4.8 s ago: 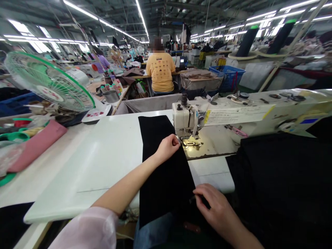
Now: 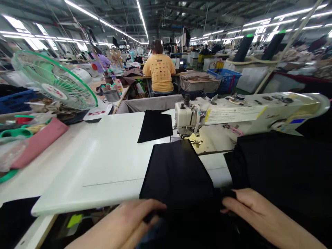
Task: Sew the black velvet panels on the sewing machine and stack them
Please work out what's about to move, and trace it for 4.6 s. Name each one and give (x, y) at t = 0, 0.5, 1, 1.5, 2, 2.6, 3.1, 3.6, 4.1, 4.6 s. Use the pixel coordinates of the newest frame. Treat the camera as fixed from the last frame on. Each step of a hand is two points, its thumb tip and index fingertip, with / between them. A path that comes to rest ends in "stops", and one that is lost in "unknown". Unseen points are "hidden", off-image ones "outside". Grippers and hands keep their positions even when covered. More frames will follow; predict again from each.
black velvet panel: (175, 181) (174, 163) (176, 174) (177, 173) (177, 171) (178, 173) (168, 177) (170, 171) (169, 157) (165, 136)
left hand: (151, 221)/(164, 211) (158, 149)/(157, 148) (162, 154)/(159, 151) (156, 148)/(154, 149) (155, 148)/(149, 148) (154, 148)/(146, 149) (181, 144)/(179, 145) (180, 140)/(179, 139) (188, 184)/(194, 183) (181, 152)/(184, 153)
right hand: (220, 198)/(221, 213) (186, 145)/(190, 148) (202, 160)/(204, 158) (211, 160)/(212, 156) (210, 156)/(211, 154) (209, 152)/(211, 154) (200, 190)/(195, 188) (199, 183)/(194, 184) (198, 178)/(188, 172) (188, 150)/(183, 150)

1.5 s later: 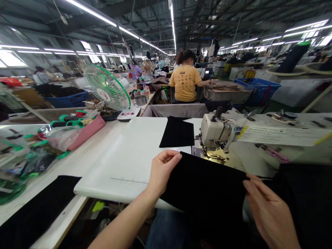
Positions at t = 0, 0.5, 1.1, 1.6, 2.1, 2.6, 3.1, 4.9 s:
black velvet panel: (203, 188) (201, 186) (199, 189) (188, 189) (189, 183) (190, 168) (186, 144) (178, 135)
left hand: (182, 156)/(180, 156) (180, 155)/(174, 154) (179, 155)/(171, 154) (203, 156)/(202, 156) (202, 150)/(201, 150) (211, 203)/(218, 204) (203, 164)/(206, 166) (219, 151)/(216, 158)
right hand: (243, 182)/(243, 178) (243, 178)/(243, 175) (242, 173)/(243, 176) (226, 215)/(219, 211) (224, 207)/(218, 205) (223, 199)/(211, 189) (211, 164)/(206, 163) (272, 211)/(273, 184)

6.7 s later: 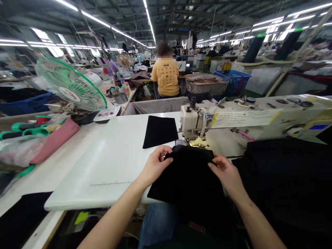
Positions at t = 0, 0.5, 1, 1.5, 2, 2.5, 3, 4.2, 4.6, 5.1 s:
black velvet panel: (188, 178) (185, 179) (187, 181) (188, 178) (187, 176) (174, 178) (176, 173) (169, 134) (163, 130) (165, 127)
left hand: (172, 159)/(172, 154) (165, 153)/(167, 154) (162, 153)/(161, 154) (160, 153)/(154, 152) (161, 147)/(157, 146) (183, 146)/(184, 147) (184, 142)/(184, 140) (185, 147)/(189, 147) (178, 145)/(180, 138) (196, 169)/(203, 162)
right hand: (209, 162)/(211, 163) (221, 164)/(219, 160) (225, 164)/(228, 161) (222, 162)/(221, 161) (217, 162)/(220, 161) (206, 195)/(200, 194) (206, 190)/(199, 190) (201, 157)/(199, 150) (279, 178)/(284, 180) (288, 180)/(282, 179)

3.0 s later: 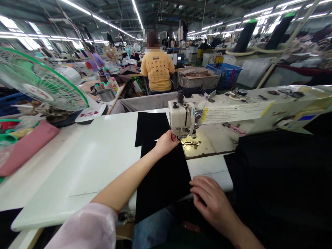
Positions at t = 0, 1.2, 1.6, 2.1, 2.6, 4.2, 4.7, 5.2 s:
black velvet panel: (163, 178) (157, 134) (151, 129) stops
black velvet panel: hidden hidden hidden hidden hidden outside (324, 189) hidden
left hand: (175, 141)/(175, 138) (175, 146)/(180, 146) (169, 145)/(171, 137) (187, 171)/(194, 162) (200, 185)/(212, 178) (301, 163)/(275, 164) (239, 136)/(240, 141) outside
right hand: (197, 192)/(191, 193) (192, 157)/(189, 150) (270, 174)/(275, 175) (279, 176)/(273, 175) (289, 188)/(283, 183) (284, 160)/(270, 151) unknown

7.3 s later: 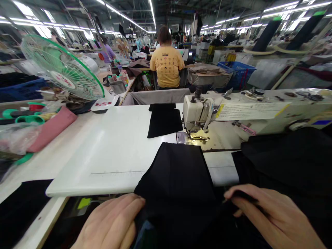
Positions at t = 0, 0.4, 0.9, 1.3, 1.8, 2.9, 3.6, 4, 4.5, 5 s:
black velvet panel: (179, 190) (178, 165) (180, 168) (182, 170) (187, 169) (179, 167) (172, 171) (171, 165) (172, 155) (170, 132)
left hand: (128, 220)/(142, 204) (162, 145)/(162, 146) (162, 150)/(165, 145) (161, 144)/(165, 146) (161, 142)/(161, 143) (158, 142)/(149, 142) (183, 138)/(183, 138) (185, 134)/(184, 132) (192, 181)/(196, 179) (187, 151)/(190, 151)
right hand: (231, 199)/(227, 200) (196, 150)/(200, 154) (201, 154)/(203, 158) (209, 160)/(209, 159) unknown

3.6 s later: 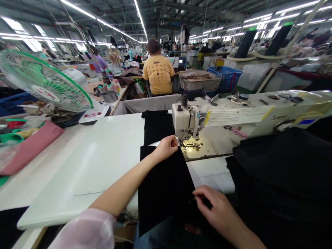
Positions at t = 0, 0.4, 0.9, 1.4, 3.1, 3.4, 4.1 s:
black velvet panel: (165, 185) (164, 178) (164, 167) (162, 142) (148, 138) stops
black velvet panel: hidden hidden hidden hidden (255, 185) (217, 158) (174, 195)
left hand: (176, 147)/(176, 147) (178, 142)/(177, 141) (187, 196)/(192, 192) (181, 161)/(184, 161) (218, 184)/(226, 172) (154, 116)/(163, 113) (137, 224)/(147, 212)
right hand: (200, 197)/(193, 198) (198, 192)/(191, 193) (198, 190)/(188, 188) (187, 158)/(184, 159) (281, 199)/(275, 187) (259, 137)/(245, 135) (213, 193)/(214, 205)

